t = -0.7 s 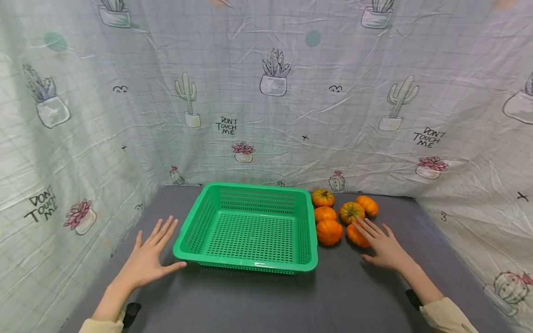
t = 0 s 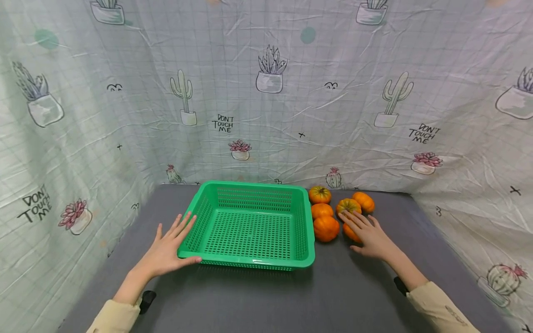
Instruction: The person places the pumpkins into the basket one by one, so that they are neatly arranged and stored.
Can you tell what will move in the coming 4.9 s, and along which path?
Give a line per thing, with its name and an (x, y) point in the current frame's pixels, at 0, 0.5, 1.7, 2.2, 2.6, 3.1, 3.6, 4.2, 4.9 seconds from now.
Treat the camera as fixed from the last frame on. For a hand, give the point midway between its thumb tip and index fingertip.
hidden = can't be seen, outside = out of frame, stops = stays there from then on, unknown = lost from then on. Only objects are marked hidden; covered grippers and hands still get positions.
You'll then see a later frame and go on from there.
small orange pumpkin: (355, 230) (355, 230) (362, 231) (361, 233) (362, 236) (364, 239) (366, 240) (364, 241) (355, 241)
right hand: (344, 233) (346, 233) (353, 235) (355, 236) (356, 237) (360, 242) (359, 239) (358, 240) (345, 242)

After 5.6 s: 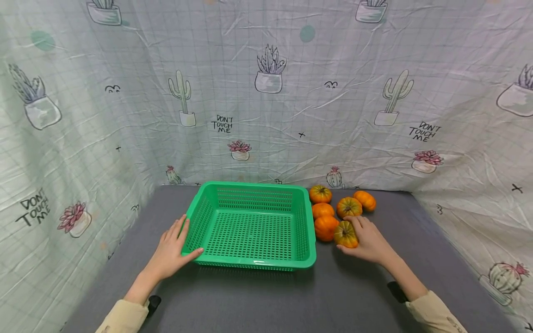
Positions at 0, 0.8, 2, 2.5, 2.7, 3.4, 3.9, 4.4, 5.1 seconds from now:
small orange pumpkin: (347, 234) (328, 222) (296, 209) (289, 208) (287, 209) (286, 207) (284, 208) (283, 212) (284, 216)
right hand: (340, 234) (322, 221) (290, 209) (283, 209) stops

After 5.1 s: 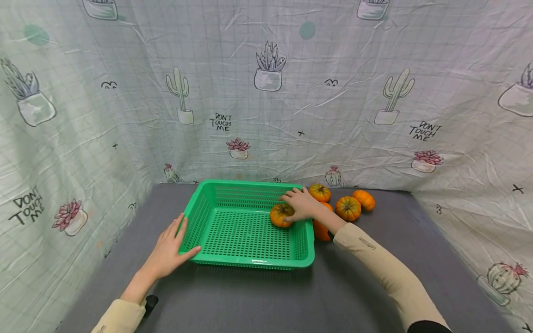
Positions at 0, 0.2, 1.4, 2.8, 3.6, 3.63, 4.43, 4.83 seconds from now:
right hand: (279, 210) (281, 210) (315, 221) (343, 224) (358, 210) (359, 209) (362, 204) (363, 204)

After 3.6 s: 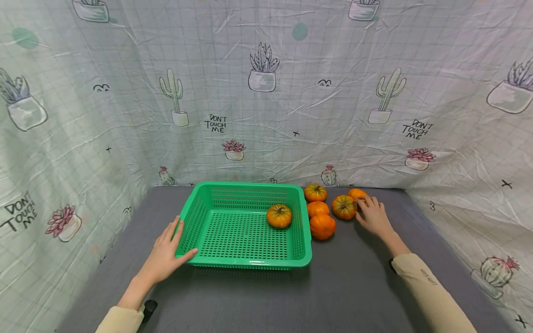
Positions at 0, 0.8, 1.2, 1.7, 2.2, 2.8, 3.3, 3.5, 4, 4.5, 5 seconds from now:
small orange pumpkin: (358, 197) (358, 197) (360, 197) (368, 201) (374, 205) (375, 209) (372, 213) (369, 214) (352, 221) (334, 223) (308, 227)
right hand: (355, 208) (357, 202) (359, 203) (369, 204) (373, 206) (372, 210) (367, 213) (365, 213) (347, 222) (327, 223) (300, 227)

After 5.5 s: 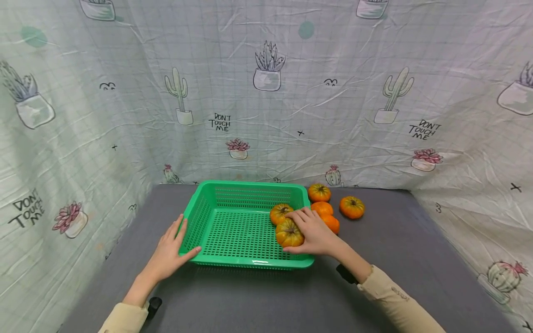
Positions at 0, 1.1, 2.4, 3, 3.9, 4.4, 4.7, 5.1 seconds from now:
small orange pumpkin: (290, 233) (267, 238) (281, 243) stops
right hand: (282, 235) (277, 241) (277, 246) (288, 239) (336, 210) (350, 200) stops

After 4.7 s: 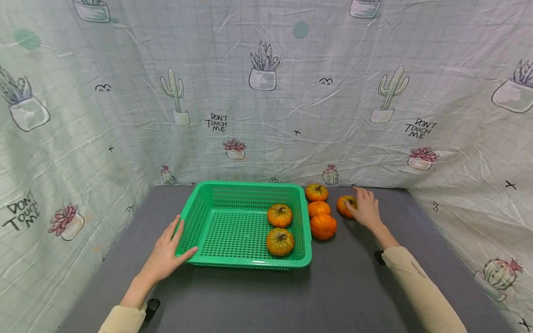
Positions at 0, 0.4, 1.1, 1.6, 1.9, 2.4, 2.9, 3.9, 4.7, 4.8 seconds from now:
small orange pumpkin: (348, 206) (348, 207) (348, 206) (348, 206) (349, 208) (351, 210) (347, 208) (318, 213) (280, 201) (274, 198)
right hand: (349, 195) (347, 195) (344, 202) (344, 204) (345, 206) (345, 208) (341, 207) (311, 211) (272, 201) (266, 198)

